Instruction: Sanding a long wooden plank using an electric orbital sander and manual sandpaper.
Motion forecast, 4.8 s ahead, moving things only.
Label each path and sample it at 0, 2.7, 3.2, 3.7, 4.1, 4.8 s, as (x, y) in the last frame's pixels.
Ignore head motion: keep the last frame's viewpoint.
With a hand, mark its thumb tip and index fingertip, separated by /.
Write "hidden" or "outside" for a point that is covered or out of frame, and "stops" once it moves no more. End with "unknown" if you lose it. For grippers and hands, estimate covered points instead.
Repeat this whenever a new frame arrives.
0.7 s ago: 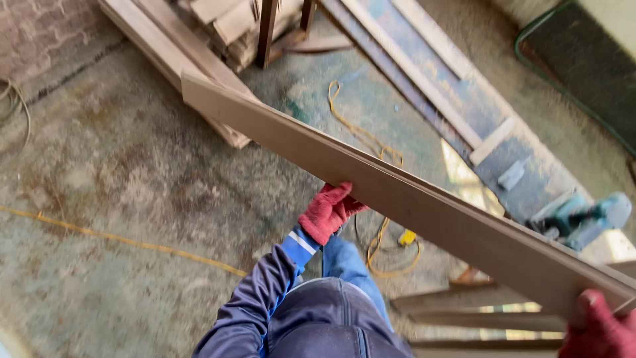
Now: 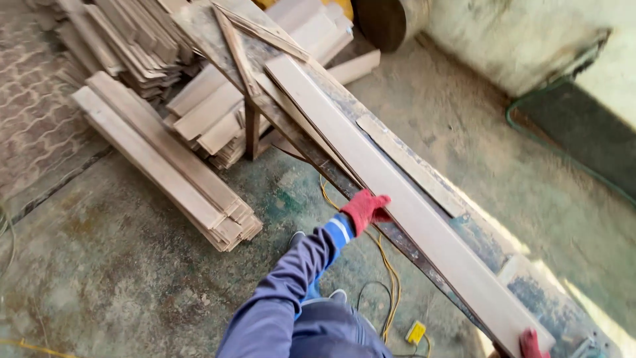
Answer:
long wide wooden plank: (402, 204) (366, 202) (352, 192) stops
teal electric orbital sander: (588, 350) hidden (443, 230) (333, 147) (326, 145) (287, 123)
left hand: (386, 202)/(381, 199) (400, 241)/(391, 225) (409, 258)/(407, 261) (362, 150)/(366, 162) (354, 146)/(359, 158) (314, 125)/(320, 140)

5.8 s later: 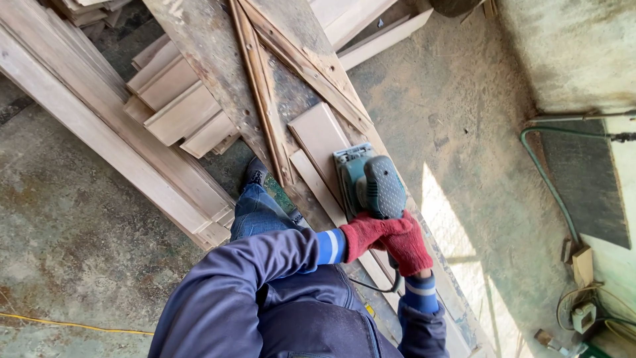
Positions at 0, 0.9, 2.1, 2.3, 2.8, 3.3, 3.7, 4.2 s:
teal electric orbital sander: (372, 185) (349, 175) (307, 121) (301, 120) (365, 180) (401, 235) (366, 201) (306, 128)
left hand: (405, 221)/(396, 221) (382, 208)/(373, 208) (349, 153)/(341, 155) (346, 148)/(336, 152) (402, 214)/(385, 211) (432, 284)/(426, 277) (401, 243)/(393, 238) (347, 159)/(343, 160)
right hand: (380, 224)/(384, 222) (362, 206)/(366, 204) (318, 155)/(327, 150) (317, 157)/(323, 146) (377, 210)/(378, 205) (406, 274)/(411, 269) (376, 235)/(378, 232) (329, 151)/(331, 157)

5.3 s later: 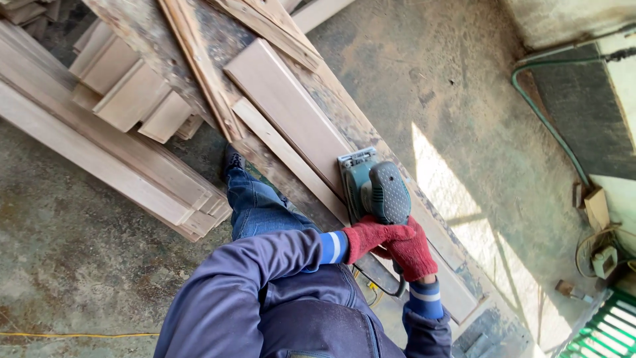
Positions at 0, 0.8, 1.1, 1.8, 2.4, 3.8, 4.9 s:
teal electric orbital sander: (378, 189) (365, 187) (321, 152) (362, 182) (433, 273) (280, 130) (336, 156)
left hand: (408, 229)/(404, 231) (393, 226)/(398, 224) (362, 186)/(356, 181) (399, 218)/(388, 212) (455, 313)/(447, 315) (327, 161)/(321, 160) (371, 193)/(363, 194)
right hand: (384, 223)/(384, 230) (376, 224)/(378, 224) (344, 190)/(343, 184) (376, 222)/(379, 218) (436, 314)/(433, 315) (305, 164)/(302, 159) (350, 188)/(352, 189)

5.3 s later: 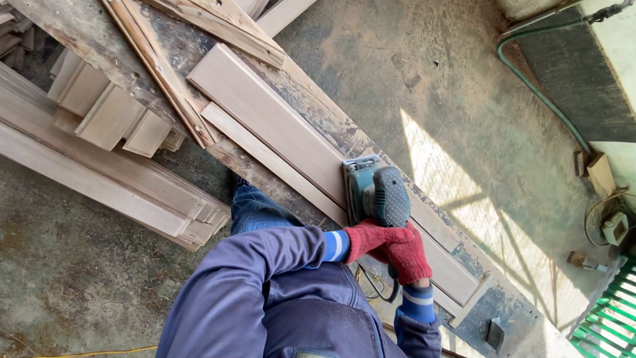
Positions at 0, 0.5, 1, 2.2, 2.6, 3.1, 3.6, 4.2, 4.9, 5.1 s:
teal electric orbital sander: (378, 193) (357, 178) (249, 98) (350, 188) (408, 244) (406, 242) (395, 242) (460, 303) (436, 288) (416, 279)
left hand: (422, 240)/(400, 231) (405, 225)/(379, 216) (287, 121)/(288, 127) (389, 226)/(373, 219) (447, 296)/(418, 281) (441, 286)/(418, 274) (434, 283)/(411, 274) (493, 356)/(472, 343) (470, 331)/(456, 326) (442, 316)/(426, 308)
right hand: (387, 225)/(386, 228) (359, 212)/(366, 214) (271, 125)/(275, 132) (364, 221)/(360, 218) (415, 280)/(409, 275) (420, 281)/(415, 268) (415, 273)/(402, 260) (462, 344)/(463, 334) (453, 329)/(447, 305) (437, 316)/(428, 301)

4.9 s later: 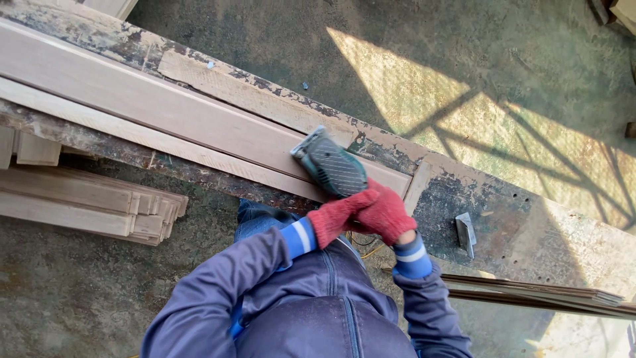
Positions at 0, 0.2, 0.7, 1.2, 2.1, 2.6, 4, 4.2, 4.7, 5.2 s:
teal electric orbital sander: (331, 164) (303, 163) (383, 171) (408, 182) (259, 139) (270, 144) (383, 168) (350, 158) (256, 125) (264, 136)
left hand: (378, 194)/(378, 197) (349, 191)/(346, 192) (430, 211)/(406, 207) (443, 225)/(422, 226) (298, 175)/(303, 175) (309, 178)/(312, 180) (417, 209)/(408, 211) (387, 199)/(383, 194) (302, 155)/(311, 153) (306, 164)/(312, 166)
right hand: (358, 199)/(357, 178) (332, 192)/(331, 182) (406, 210)/(399, 202) (406, 221)/(412, 218) (285, 173)/(286, 169) (298, 177)/(299, 173) (389, 201)/(396, 203) (368, 191)/(369, 188) (279, 160)/(285, 146) (295, 164)/(297, 158)

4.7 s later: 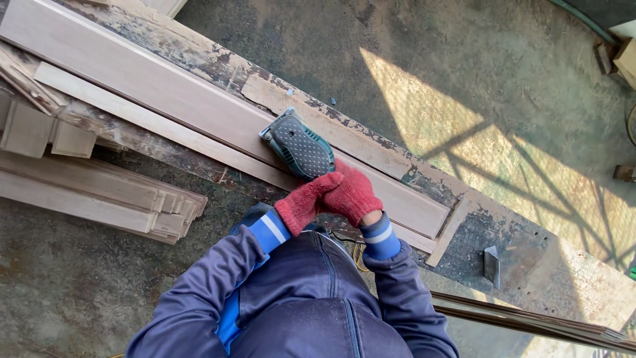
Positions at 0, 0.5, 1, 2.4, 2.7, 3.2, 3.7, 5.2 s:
teal electric orbital sander: (298, 146) (304, 157) (408, 191) (338, 191) (278, 181) (121, 161) outside (255, 212)
left hand: (336, 178)/(342, 176) (338, 186)/(341, 188) (450, 237)/(424, 224) (228, 217)/(235, 215) (176, 227)/(181, 224) (123, 238)/(130, 234) (74, 251)/(83, 244) (189, 237)/(192, 232)
right hand: (323, 183)/(325, 169) (336, 188)/(333, 181) (437, 230)/(428, 220) (351, 223)/(367, 210) (293, 211)/(313, 210) (145, 198)/(166, 194) outside/(6, 141) (259, 249)/(282, 230)

